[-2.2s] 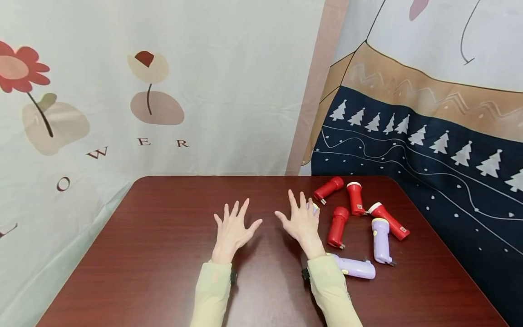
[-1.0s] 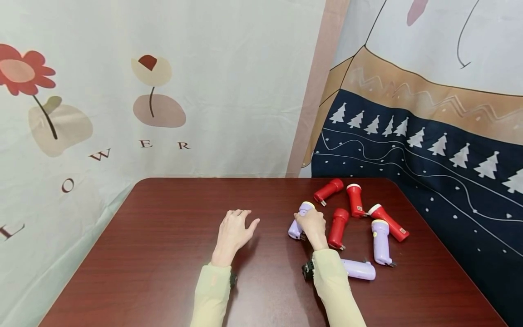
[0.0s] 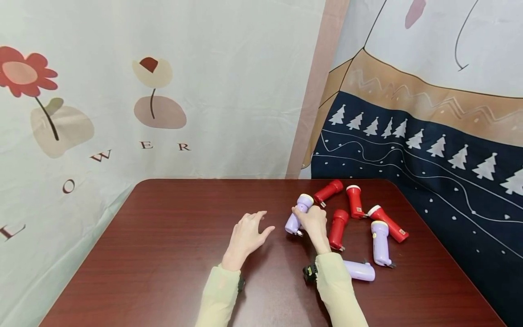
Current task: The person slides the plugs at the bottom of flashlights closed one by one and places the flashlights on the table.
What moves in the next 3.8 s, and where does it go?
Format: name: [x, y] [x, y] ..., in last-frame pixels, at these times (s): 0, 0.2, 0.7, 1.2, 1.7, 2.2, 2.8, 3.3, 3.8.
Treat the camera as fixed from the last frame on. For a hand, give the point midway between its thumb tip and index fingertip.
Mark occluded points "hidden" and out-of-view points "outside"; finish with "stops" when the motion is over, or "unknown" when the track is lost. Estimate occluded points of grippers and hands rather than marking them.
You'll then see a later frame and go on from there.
left hand: [263, 220] [270, 222] [279, 226] [280, 225] [279, 225] stops
right hand: [292, 213] [290, 212] [286, 212] [285, 211] stops

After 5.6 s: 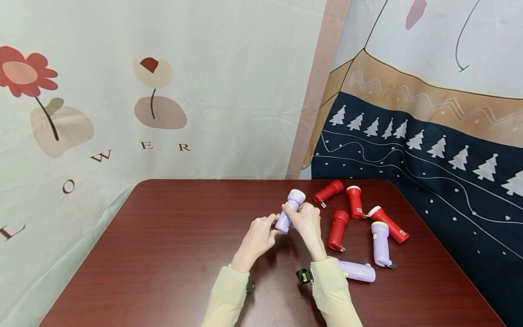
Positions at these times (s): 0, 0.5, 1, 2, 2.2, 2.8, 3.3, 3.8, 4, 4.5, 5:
lavender flashlight: [289, 212] [281, 212] [242, 213] [208, 234] stops
left hand: [273, 226] [268, 227] [203, 208] [175, 217] [178, 217] [197, 227] stops
right hand: [282, 212] [275, 212] [234, 212] [199, 231] [202, 230] [231, 210] [295, 203] [330, 222] [333, 227] [331, 225] [329, 222]

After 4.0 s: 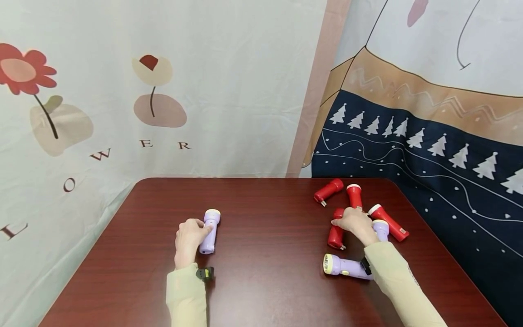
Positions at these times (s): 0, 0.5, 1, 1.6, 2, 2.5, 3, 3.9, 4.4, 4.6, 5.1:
all-red flashlight: [337, 228] [336, 227] [336, 224] [328, 215] [320, 209] [308, 209] [305, 208] [292, 208] stops
left hand: [200, 228] [200, 229] [200, 229] [199, 230] [200, 229] [199, 227] [217, 213] [276, 221] [281, 223] stops
right hand: [333, 225] [331, 223] [330, 221] [321, 212] [312, 208] [301, 208] [299, 204] [285, 205] stops

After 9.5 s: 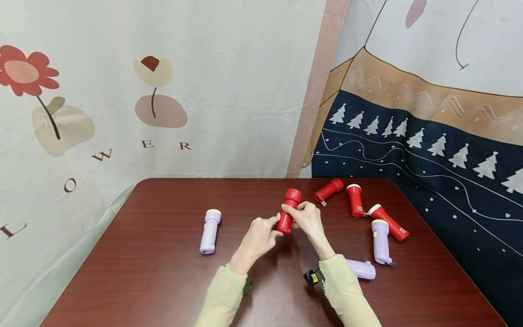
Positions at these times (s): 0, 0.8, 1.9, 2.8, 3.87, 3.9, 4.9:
all-red flashlight: [288, 211] [286, 214] [275, 221] [228, 231] stops
left hand: [274, 226] [273, 230] [204, 228] stops
right hand: [283, 209] [280, 211] [267, 220] [217, 231] [243, 225] [246, 224] [333, 271]

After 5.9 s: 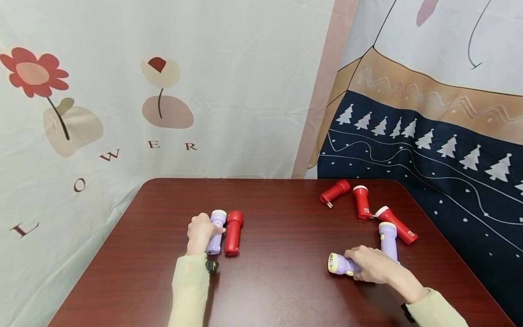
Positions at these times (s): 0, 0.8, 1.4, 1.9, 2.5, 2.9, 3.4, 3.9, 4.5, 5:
lavender flashlight: [354, 267] [330, 236] [310, 215] [303, 208] [298, 208] [297, 209] stops
left hand: [209, 228] [210, 230] [210, 222] [250, 208] [287, 223] [288, 224] [288, 226] [286, 228] stops
right hand: [343, 271] [321, 234] [301, 212] [296, 205] [291, 205] [291, 206] [290, 207] stops

